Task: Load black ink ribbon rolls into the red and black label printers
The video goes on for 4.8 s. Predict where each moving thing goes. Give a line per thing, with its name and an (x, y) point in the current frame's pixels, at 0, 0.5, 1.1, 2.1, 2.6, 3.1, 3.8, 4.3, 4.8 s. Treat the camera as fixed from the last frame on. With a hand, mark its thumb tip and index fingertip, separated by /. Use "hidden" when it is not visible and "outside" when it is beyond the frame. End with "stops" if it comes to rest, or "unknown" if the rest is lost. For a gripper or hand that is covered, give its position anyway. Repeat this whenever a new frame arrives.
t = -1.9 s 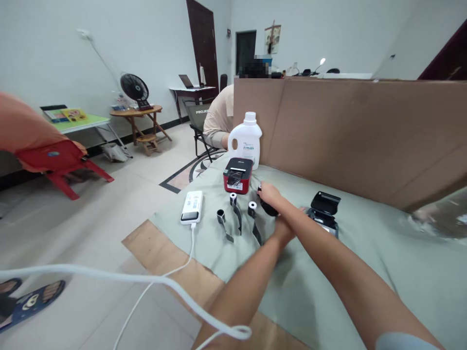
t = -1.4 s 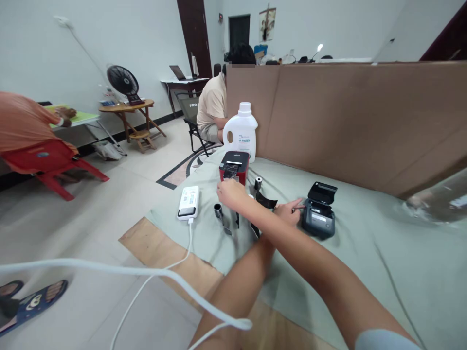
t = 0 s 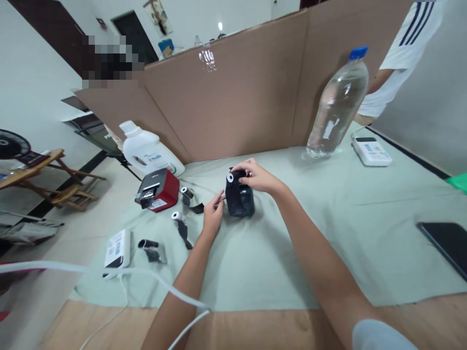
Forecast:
black label printer: (242, 199) (242, 199) (242, 199) (242, 199) (242, 199) (241, 201) (240, 204) (241, 206) (344, 182)
black ribbon roll with white core: (235, 180) (234, 178) (237, 185) (239, 184) (238, 189) (240, 193) hidden hidden hidden
left hand: (223, 200)/(224, 191) (222, 199)/(223, 192) (222, 200)/(223, 191) (232, 204)/(228, 191) (239, 213)/(234, 199) (240, 217)/(240, 204) (232, 215)/(238, 216) (233, 215)/(238, 217) (256, 234)/(254, 214)
right hand: (242, 179)/(231, 173) (237, 181)/(228, 172) (234, 185)/(227, 180) (235, 181)/(229, 177) (241, 188)/(232, 184) (242, 172)/(239, 165) (238, 191)/(243, 185) (232, 203)/(240, 179) (327, 176)/(340, 161)

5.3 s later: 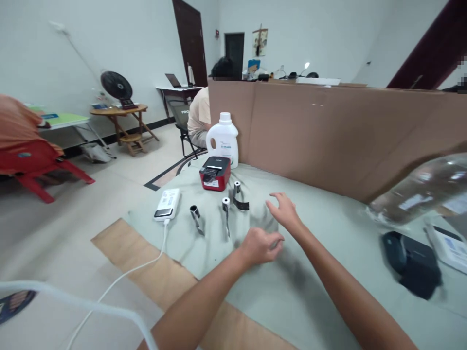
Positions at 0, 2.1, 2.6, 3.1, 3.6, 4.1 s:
red label printer with black lid: (215, 173) (300, 220) (301, 219) (300, 222) (300, 219) (300, 217)
left hand: (278, 243)/(283, 242) (285, 213)/(281, 217) (290, 215)/(279, 218) (290, 215)/(277, 218) (283, 212)/(273, 221) (280, 212)/(272, 224)
right hand: (268, 200)/(269, 195) (298, 238)/(321, 219) (298, 238)/(321, 219) (298, 238)/(321, 219) (329, 233)/(321, 216) (297, 216)/(294, 216)

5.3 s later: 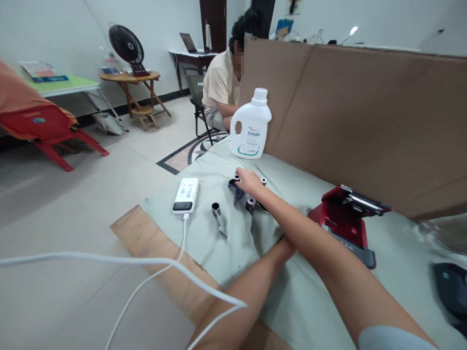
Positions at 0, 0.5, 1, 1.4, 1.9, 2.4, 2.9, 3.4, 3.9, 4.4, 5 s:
red label printer with black lid: (344, 226) (344, 226) (344, 226) (344, 226) (344, 226) (344, 226) (351, 238) (344, 239) (354, 243) (360, 245) (352, 244)
black ribbon roll with white core: (250, 205) (251, 205) (305, 195) (356, 211) (346, 227) (344, 224) (351, 236) hidden hidden hidden hidden
right hand: (237, 183)/(237, 174) (246, 200)/(249, 198) (309, 205)/(312, 194) (361, 219)/(358, 211) (356, 230)/(344, 223) (351, 228)/(340, 218) (387, 218)/(376, 216) (367, 242)/(361, 228) (366, 244)/(355, 224) (367, 245)/(351, 227) (367, 239)/(357, 226)

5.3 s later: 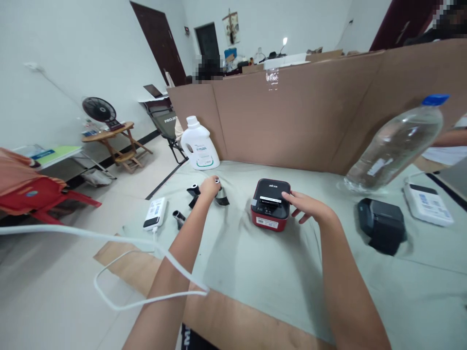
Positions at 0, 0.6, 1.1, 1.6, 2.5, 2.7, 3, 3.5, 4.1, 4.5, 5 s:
black label printer: (381, 225) (381, 225) (381, 225) (381, 225) (374, 213) (375, 218) (316, 208) (266, 208) stops
red label printer with black lid: (271, 204) (272, 204) (246, 180) (203, 171) stops
black ribbon roll with white core: (218, 187) (210, 210) stops
black ribbon roll with white core: (194, 192) (194, 192) (194, 192) (194, 192) (194, 194) (193, 201) stops
left hand: (221, 185)/(218, 180) (226, 196)/(224, 188) (234, 173)/(238, 169) (195, 164)/(198, 163) (196, 190)/(194, 189) (194, 198)/(194, 196) (208, 188)/(204, 178) (251, 213)/(257, 199) (251, 212)/(260, 198) (250, 211)/(261, 199) (251, 211)/(263, 202)
right hand: (281, 193)/(282, 195) (284, 198)/(280, 198) (245, 197)/(259, 176) (198, 181)/(207, 165) (345, 209)/(382, 196) (357, 211)/(396, 200) (303, 203)/(320, 196) (258, 200)/(274, 191) (281, 201)/(279, 198) stops

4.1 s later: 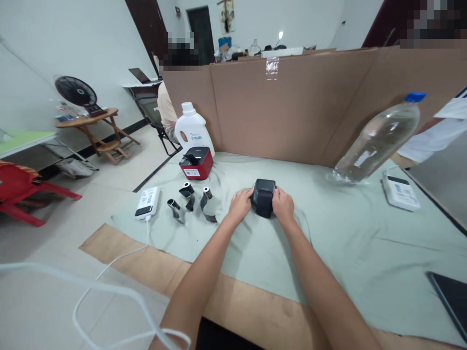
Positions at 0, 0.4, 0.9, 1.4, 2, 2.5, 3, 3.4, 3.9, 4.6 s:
black ribbon roll with white core: (207, 197) (207, 197) (207, 197) (207, 197) (207, 197) (207, 197) (207, 197) (207, 197) (207, 197) (211, 189)
black ribbon roll with white core: hidden hidden hidden hidden (264, 184) (259, 167) (168, 178) (150, 205) (161, 209) (161, 209)
right hand: (277, 190)/(274, 187) (277, 190)/(274, 189) (278, 189)/(274, 190) (277, 189)/(274, 185) (270, 184)/(270, 183) (259, 171)/(259, 167) (164, 181)/(167, 176) (151, 207)/(152, 203) (183, 184)/(188, 182) (214, 184)/(216, 181)

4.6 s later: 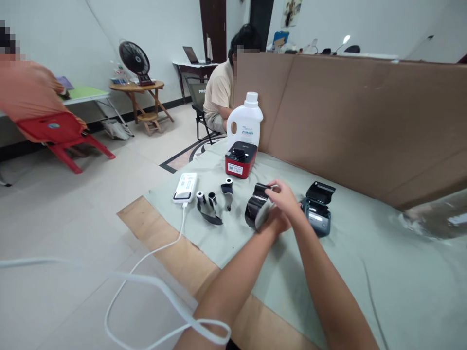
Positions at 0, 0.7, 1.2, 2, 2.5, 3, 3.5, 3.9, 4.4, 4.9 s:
black label printer: (317, 212) (317, 212) (317, 212) (317, 217) (313, 224) (314, 222) (406, 247) (426, 265) (436, 269) (436, 269)
black ribbon roll with white core: (261, 196) (323, 206) (317, 208) (317, 213) hidden hidden hidden hidden hidden hidden
left hand: (294, 213)/(300, 205) (307, 230)/(316, 213) (305, 227)/(318, 224) (302, 232)/(319, 231) (305, 237)/(321, 234) (305, 237)/(318, 235) (316, 229)/(314, 229) (315, 227)/(310, 227) (224, 150)/(226, 147) (234, 154)/(234, 159)
right hand: (266, 192)/(267, 189) (326, 209)/(327, 204) (324, 206)/(316, 201) (326, 200)/(320, 197) (317, 210)/(312, 199) (301, 210)/(315, 198) (389, 232)/(415, 228) (409, 244)/(444, 247) (304, 203)/(309, 187) (243, 171)/(253, 159)

